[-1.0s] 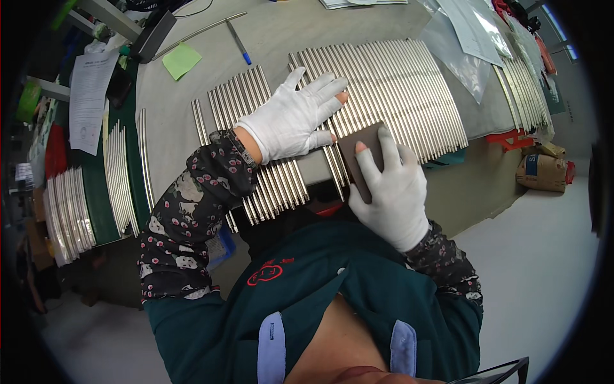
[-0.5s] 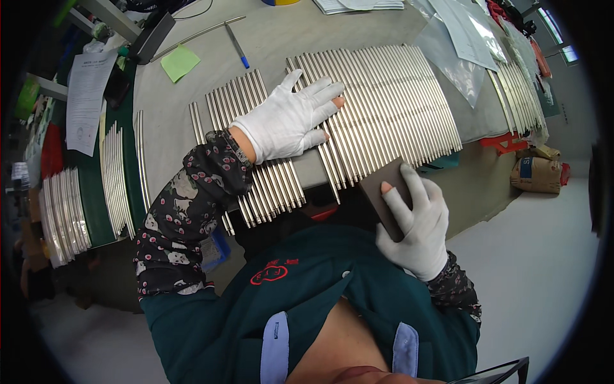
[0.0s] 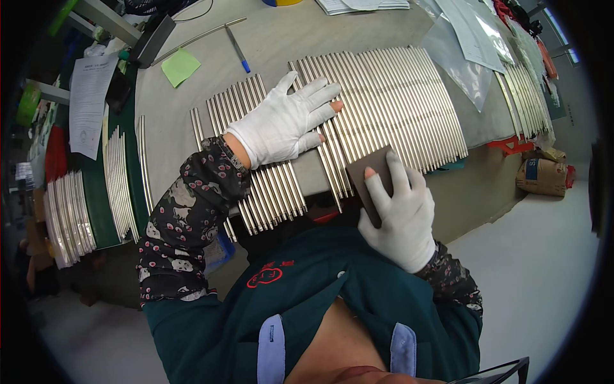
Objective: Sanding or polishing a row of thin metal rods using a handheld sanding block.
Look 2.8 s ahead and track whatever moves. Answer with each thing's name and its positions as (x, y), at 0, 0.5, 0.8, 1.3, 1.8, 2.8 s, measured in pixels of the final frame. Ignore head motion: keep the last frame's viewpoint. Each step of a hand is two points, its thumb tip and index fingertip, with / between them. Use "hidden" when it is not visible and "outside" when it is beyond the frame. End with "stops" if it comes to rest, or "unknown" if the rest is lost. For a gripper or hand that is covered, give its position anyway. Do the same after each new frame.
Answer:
dark brown sanding block: (374, 182) (444, 188) (457, 187) (422, 217) (440, 209) (451, 189)
wide row of thin metal rods: (378, 116) (381, 119) (381, 116) (379, 119) (383, 121) (405, 112)
left hand: (324, 140)/(341, 103) (340, 186)/(357, 116) (337, 220)/(378, 157) (361, 125)/(368, 81) (380, 126)/(390, 85) (445, 117)/(457, 98)
right hand: (369, 199)/(370, 164) (430, 209)/(446, 173) (450, 207)/(466, 171) (409, 241)/(425, 207) (425, 230)/(445, 198) (439, 213)/(456, 182)

